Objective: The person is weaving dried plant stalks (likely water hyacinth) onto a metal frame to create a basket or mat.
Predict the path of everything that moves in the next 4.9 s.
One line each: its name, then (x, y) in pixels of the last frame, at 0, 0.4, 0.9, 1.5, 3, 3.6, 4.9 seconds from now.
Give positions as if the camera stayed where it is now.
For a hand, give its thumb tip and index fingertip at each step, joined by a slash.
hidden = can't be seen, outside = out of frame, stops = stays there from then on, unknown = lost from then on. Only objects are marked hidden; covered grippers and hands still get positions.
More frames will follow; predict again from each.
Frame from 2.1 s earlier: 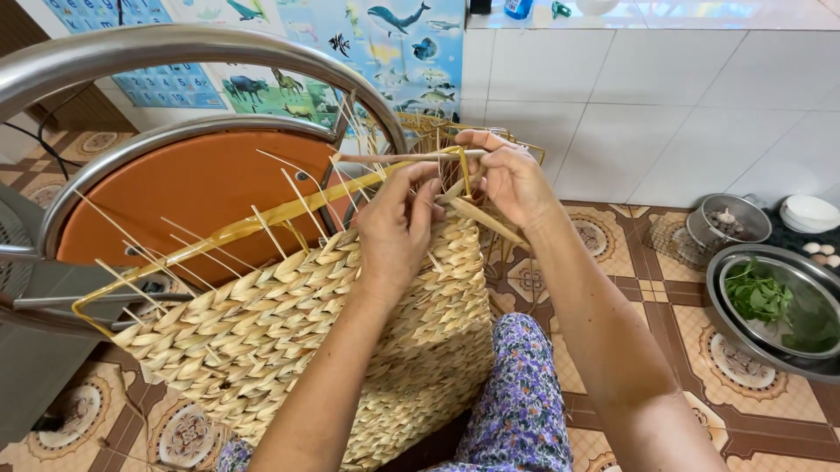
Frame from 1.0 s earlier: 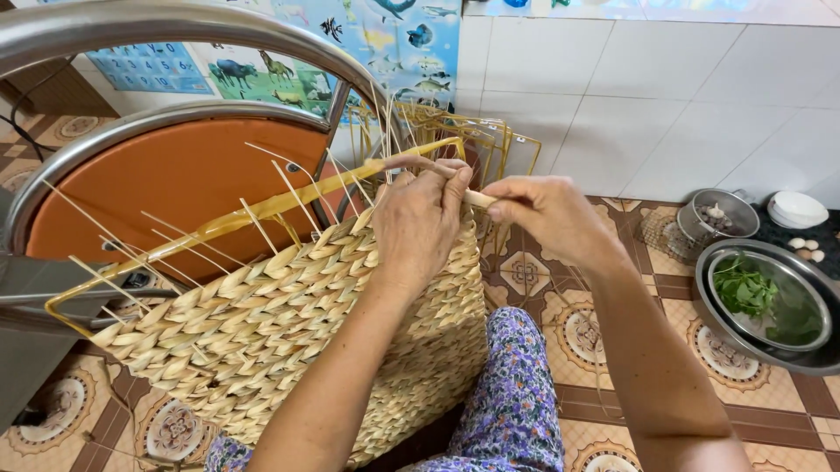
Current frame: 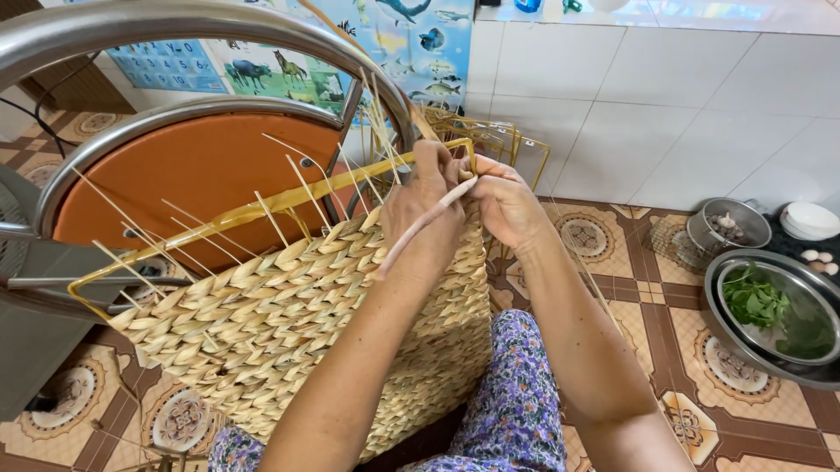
short dried stalk: (423, 223) (504, 314) (488, 317) (366, 221) (391, 206) (317, 224) (351, 287)
long tan dried stalk: (417, 118) (469, 177) (450, 128) (433, 301) (431, 367) (414, 318) (212, 259)
left hand: (458, 172)/(441, 164) (465, 208)/(452, 206) (426, 261)/(427, 263) (442, 349)/(441, 369) (427, 232)/(415, 186) (399, 187)/(419, 169) (411, 250)/(408, 211)
right hand: (471, 186)/(461, 168) (476, 187)/(472, 169) (476, 207)/(477, 171) (458, 190)/(452, 172) (458, 166)/(453, 157) (437, 175)/(432, 168) (425, 179)/(427, 171)

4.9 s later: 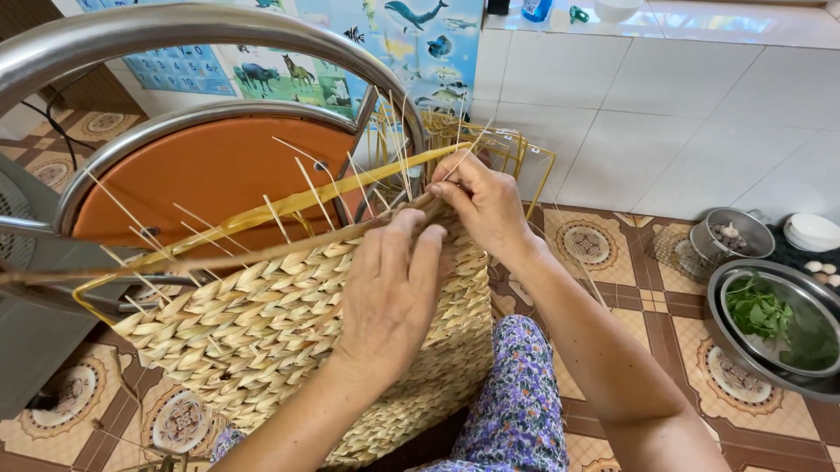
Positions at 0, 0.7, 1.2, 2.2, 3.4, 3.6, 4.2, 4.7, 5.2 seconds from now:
short dried stalk: (361, 291) (368, 144) (376, 177) hidden (377, 240) (369, 253) (383, 207) (395, 170) (346, 231)
long tan dried stalk: (223, 260) (169, 309) (400, 335) (146, 339) (163, 322) (218, 297) (191, 318) (358, 350) (385, 347)
left hand: (422, 256)/(420, 217) (417, 220)/(401, 200) (426, 221)/(422, 205) (365, 237)/(373, 214) (364, 223)/(351, 208) (338, 241)/(337, 224) (349, 245)/(346, 229) (379, 216)/(372, 205) (357, 239)/(337, 228)
right hand: (436, 185)/(439, 178) (426, 187)/(425, 174) (421, 187)/(414, 175) (402, 219)/(393, 195) (396, 200)/(383, 194) (395, 193)/(394, 188) (382, 226)/(372, 204) (401, 197)/(398, 188) (389, 215)/(384, 204)

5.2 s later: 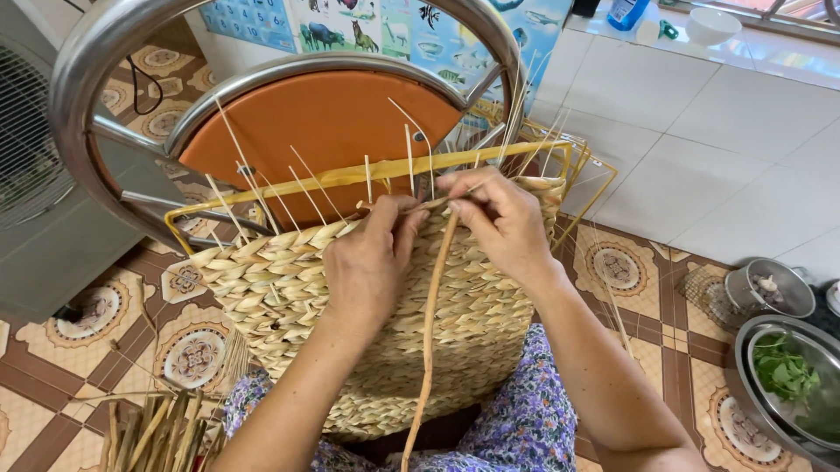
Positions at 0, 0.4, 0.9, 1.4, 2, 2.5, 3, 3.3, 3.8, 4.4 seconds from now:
woven basket on yellow metal frame: (387, 302) (403, 286) (374, 284) (394, 297) (396, 294) (401, 307) (396, 296) (397, 296) (389, 298) (391, 300)
short dried stalk: (413, 207) (448, 196) (419, 205) (420, 205) (419, 208) (416, 216) hidden hidden hidden hidden
long tan dried stalk: (429, 328) (446, 340) (428, 327) (423, 309) (425, 305) (422, 322) (412, 330) (421, 324) (440, 330) (383, 334)
long pale dried stalk: hidden hidden hidden hidden (145, 446) outside (280, 327) (269, 328) (204, 320) (290, 326)
left hand: (425, 217)/(407, 202) (390, 272)/(375, 239) (186, 411)/(186, 407) (202, 438)/(178, 433) (194, 404)/(191, 407) (46, 310)/(32, 290) (459, 222)/(461, 205) (455, 211)/(455, 192) (448, 209)/(439, 203) (388, 237)/(401, 207)
right hand: (456, 199)/(454, 187) (484, 178)/(482, 172) (470, 179)/(470, 174) (462, 182)/(463, 182) (459, 186)/(460, 183) (462, 191)/(467, 187) (479, 199)/(479, 192) (480, 224)/(485, 218) (466, 225)/(471, 219) (448, 212)/(446, 191)

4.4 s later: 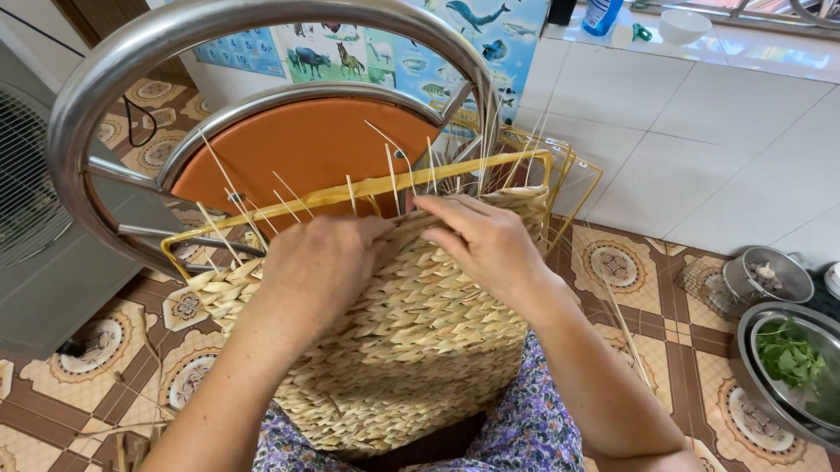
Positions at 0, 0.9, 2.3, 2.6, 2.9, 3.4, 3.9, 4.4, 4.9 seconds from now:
long tan dried stalk: (375, 346) (278, 359) hidden hidden (369, 346) (385, 344) (360, 228) (334, 108) (435, 148)
long pale dried stalk: (282, 344) (389, 345) (278, 301) (238, 225) (211, 245) (214, 327) (383, 230) (384, 233) (384, 242)
left hand: (374, 251)/(387, 220) (425, 236)/(413, 221) (396, 259)/(392, 218) (397, 219)/(390, 193) (414, 220)/(413, 211) (359, 246)/(358, 231) (345, 268)/(356, 239) (376, 257)/(370, 224) (372, 227)/(365, 214)
right hand: (431, 223)/(428, 202) (433, 206)/(422, 197) (412, 210)/(411, 193) (425, 207)/(421, 189) (427, 201)/(422, 191) (404, 226)/(394, 214) (424, 204)/(414, 197) (401, 214)/(405, 198) (414, 247)/(391, 207)

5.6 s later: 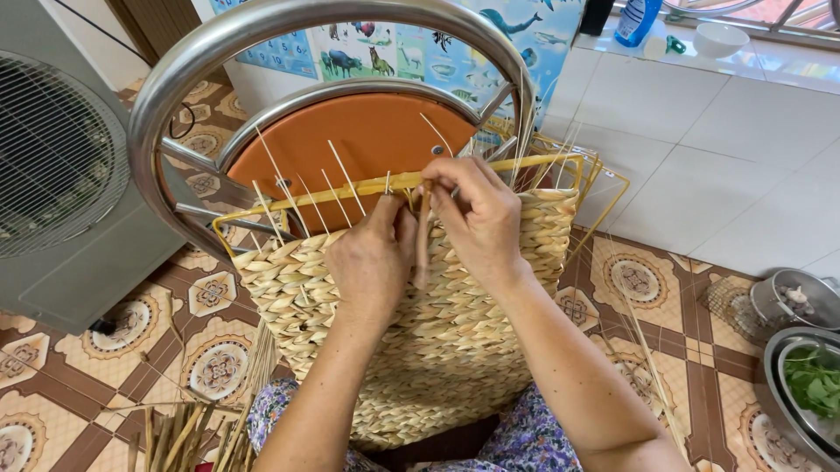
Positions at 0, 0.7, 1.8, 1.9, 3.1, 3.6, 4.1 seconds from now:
long tan dried stalk: (423, 236) (459, 214) (453, 214) (458, 201) hidden (247, 313) (271, 318)
long pale dried stalk: (407, 231) (401, 225) (399, 229) (413, 240) (398, 242) (323, 295) (233, 359)
left hand: (409, 211)/(397, 212) (397, 227)/(390, 234) (404, 235)/(383, 225) (398, 230)/(383, 225) (416, 267)/(380, 229) (380, 243)/(377, 232) (393, 323)/(372, 299)
right hand: (429, 191)/(434, 162) (423, 219)/(426, 208) (446, 212)/(445, 204) (454, 211)/(451, 200) (469, 200)/(461, 189) (408, 238)/(392, 208) (395, 235)/(393, 225)

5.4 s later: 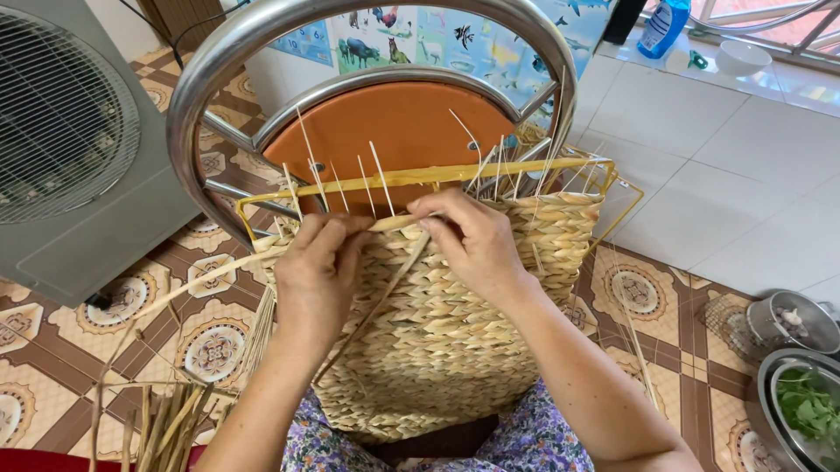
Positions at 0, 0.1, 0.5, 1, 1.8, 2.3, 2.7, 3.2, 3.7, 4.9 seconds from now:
woven basket on yellow metal frame: (427, 299) (427, 299) (423, 297) (420, 300) (415, 296) (383, 291) (389, 294) (401, 296) (423, 299) (417, 290)
long tan dried stalk: (371, 312) (381, 301) (382, 242) (383, 166) (330, 235) (307, 233) (303, 239) (308, 240) (301, 242) (296, 224)
long pale dried stalk: (197, 282) (204, 284) (398, 223) (401, 236) (336, 323) (340, 313) (341, 319) (342, 321) (326, 340) (393, 226)
brown dried stalk: hidden hidden hidden hidden hidden hidden (177, 460) outside hidden (266, 333)
left hand: (362, 238)/(363, 224) (367, 249)/(364, 225) (371, 260)/(369, 238) (389, 227)/(384, 209) (287, 256)/(293, 230) (181, 420)/(183, 416) (234, 416)/(210, 429) (64, 370)/(78, 363) (134, 435)/(121, 388) (346, 274)/(364, 204)
right hand: (424, 220)/(414, 211) (426, 211)/(422, 204) (446, 207)/(436, 200) (414, 210)/(416, 203) (400, 212)/(407, 211) (415, 203)/(412, 201) (415, 203)/(414, 209) (412, 199)/(417, 211) (402, 210)/(409, 206) (396, 191)/(403, 185)

